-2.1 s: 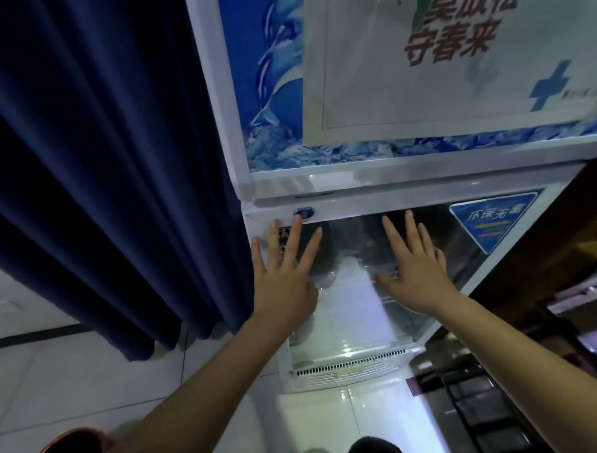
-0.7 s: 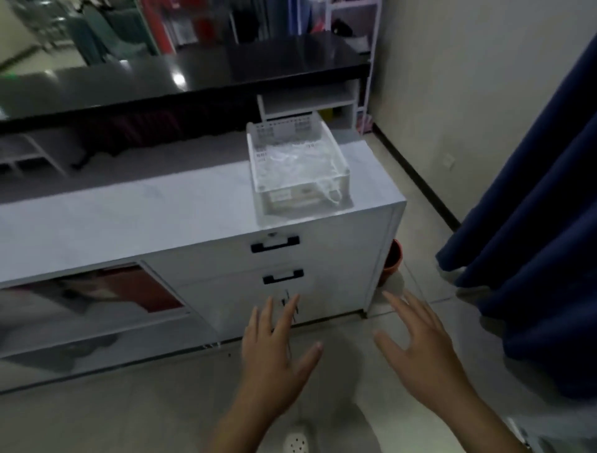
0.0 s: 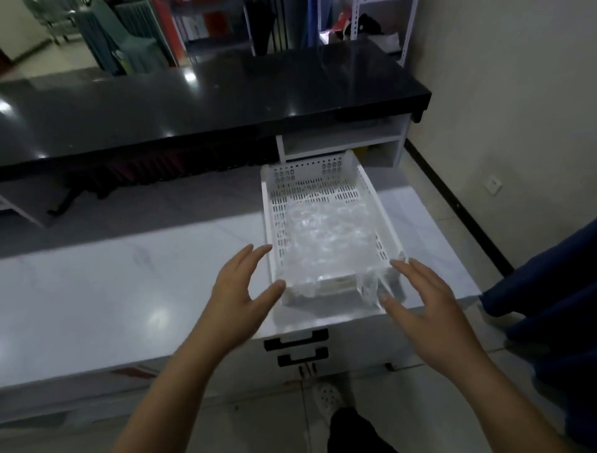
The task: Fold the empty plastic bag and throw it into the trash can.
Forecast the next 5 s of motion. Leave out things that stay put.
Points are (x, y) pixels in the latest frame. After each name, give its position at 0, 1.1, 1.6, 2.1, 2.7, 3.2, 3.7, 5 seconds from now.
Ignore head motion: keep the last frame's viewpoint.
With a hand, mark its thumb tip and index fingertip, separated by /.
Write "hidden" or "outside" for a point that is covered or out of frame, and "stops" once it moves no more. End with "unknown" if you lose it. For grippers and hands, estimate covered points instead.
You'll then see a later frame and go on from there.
clear plastic bag: (328, 241) (259, 213) (172, 295) (179, 305) (181, 307) (208, 317) (208, 317) hidden
clear plastic bag: hidden hidden (315, 234) (315, 234) (315, 234) (315, 234) (326, 236) (156, 303)
left hand: (283, 279)/(272, 240) (214, 196)/(212, 173) (125, 318)/(105, 306) (151, 295)/(137, 280) (151, 299)/(140, 281) (173, 252)/(160, 233) (306, 213)/(314, 198) (121, 339)/(125, 318)
right hand: (380, 296)/(386, 259) (272, 193)/(273, 155) (146, 289)/(150, 260) (169, 300)/(170, 273) (167, 310)/(173, 282) (185, 237)/(201, 214) (338, 247)/(357, 232) (149, 305)/(156, 278)

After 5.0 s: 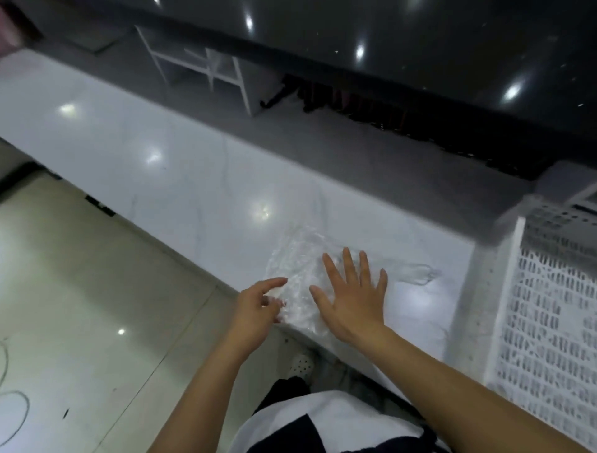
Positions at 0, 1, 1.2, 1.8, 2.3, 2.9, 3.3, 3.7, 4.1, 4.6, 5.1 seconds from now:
clear plastic bag: hidden hidden hidden hidden (336, 256) (339, 278) (331, 293) (329, 297) (325, 291) (324, 308) (320, 298)
clear plastic bag: (317, 280) (320, 283) (333, 285) (329, 286) (311, 280) (328, 281) (325, 291) (325, 296) (322, 290) (323, 307) (319, 298)
left hand: (277, 300)/(287, 280) (312, 270)/(308, 238) (312, 270)/(303, 238) (297, 267)/(290, 232) (310, 251)/(324, 221) (310, 237)/(326, 232) (296, 314)/(321, 295) (277, 314)/(283, 307) (297, 306)/(289, 308) (311, 283)/(306, 254) (277, 277)/(264, 250)
right hand: (314, 283)/(327, 252) (328, 268)/(339, 240) (371, 265)/(386, 242) (374, 281)/(393, 258) (298, 308)/(314, 276) (305, 308)/(320, 275) (320, 301)/(331, 277) (325, 294)/(336, 270) (331, 278)/(337, 262) (340, 283)/(347, 255) (347, 276)/(353, 248)

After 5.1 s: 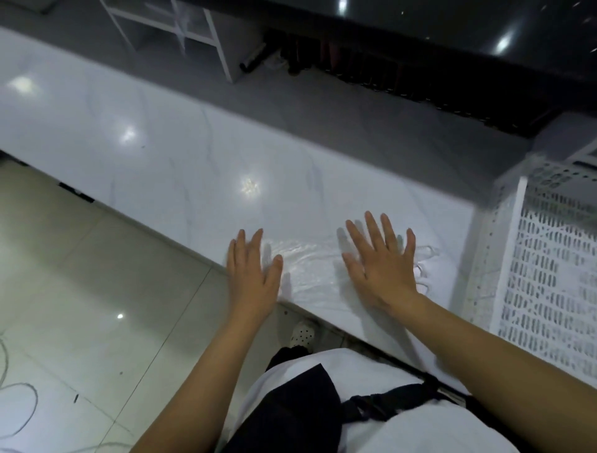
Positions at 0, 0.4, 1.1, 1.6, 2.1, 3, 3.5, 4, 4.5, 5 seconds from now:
clear plastic bag: (322, 274) (297, 283) (290, 248) (325, 265) (335, 272) (334, 278) (320, 276) (320, 256) (338, 250) (352, 267)
clear plastic bag: (322, 274) (297, 283) (290, 248) (325, 265) (335, 272) (334, 278) (320, 276) (320, 256) (338, 250) (352, 267)
left hand: (278, 256)/(261, 229) (253, 293)/(249, 287) (254, 221)/(255, 188) (357, 275)/(349, 260) (321, 236)/(328, 217) (329, 246)/(310, 215) (305, 257)/(300, 247) (292, 253)/(292, 242) (311, 252)/(320, 242) (332, 300)/(341, 268)
right hand: (350, 250)/(354, 220) (307, 271)/(302, 239) (300, 294)/(284, 264) (381, 223)/(377, 204) (333, 277)/(344, 237) (335, 291)/(347, 252) (336, 295)/(336, 258) (345, 274)/(347, 244) (323, 295)/(325, 260) (362, 282)/(364, 261)

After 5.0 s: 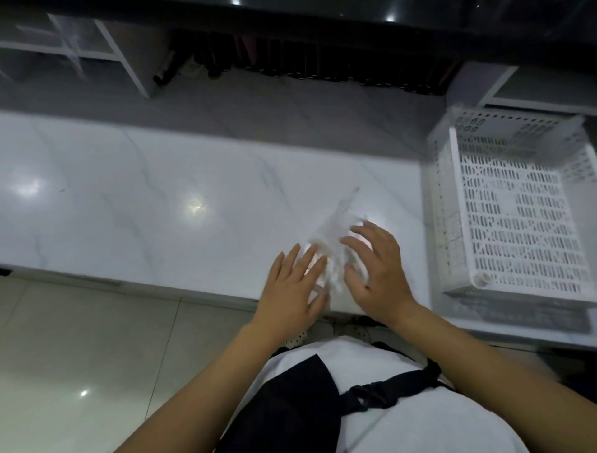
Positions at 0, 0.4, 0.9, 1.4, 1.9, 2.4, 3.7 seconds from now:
clear plastic bag: (334, 250) (332, 249) (326, 252) (347, 285) outside outside (581, 311)
clear plastic bag: (334, 250) (332, 249) (326, 252) (347, 285) outside outside (581, 311)
left hand: (324, 288)/(322, 255) (340, 314)/(325, 263) (316, 274)/(303, 238) (325, 293)/(332, 293) outside outside outside/(577, 314)
right hand: (348, 260)/(343, 241) (342, 245)/(335, 217) (341, 241)/(342, 213) (364, 292)/(371, 256) outside outside outside

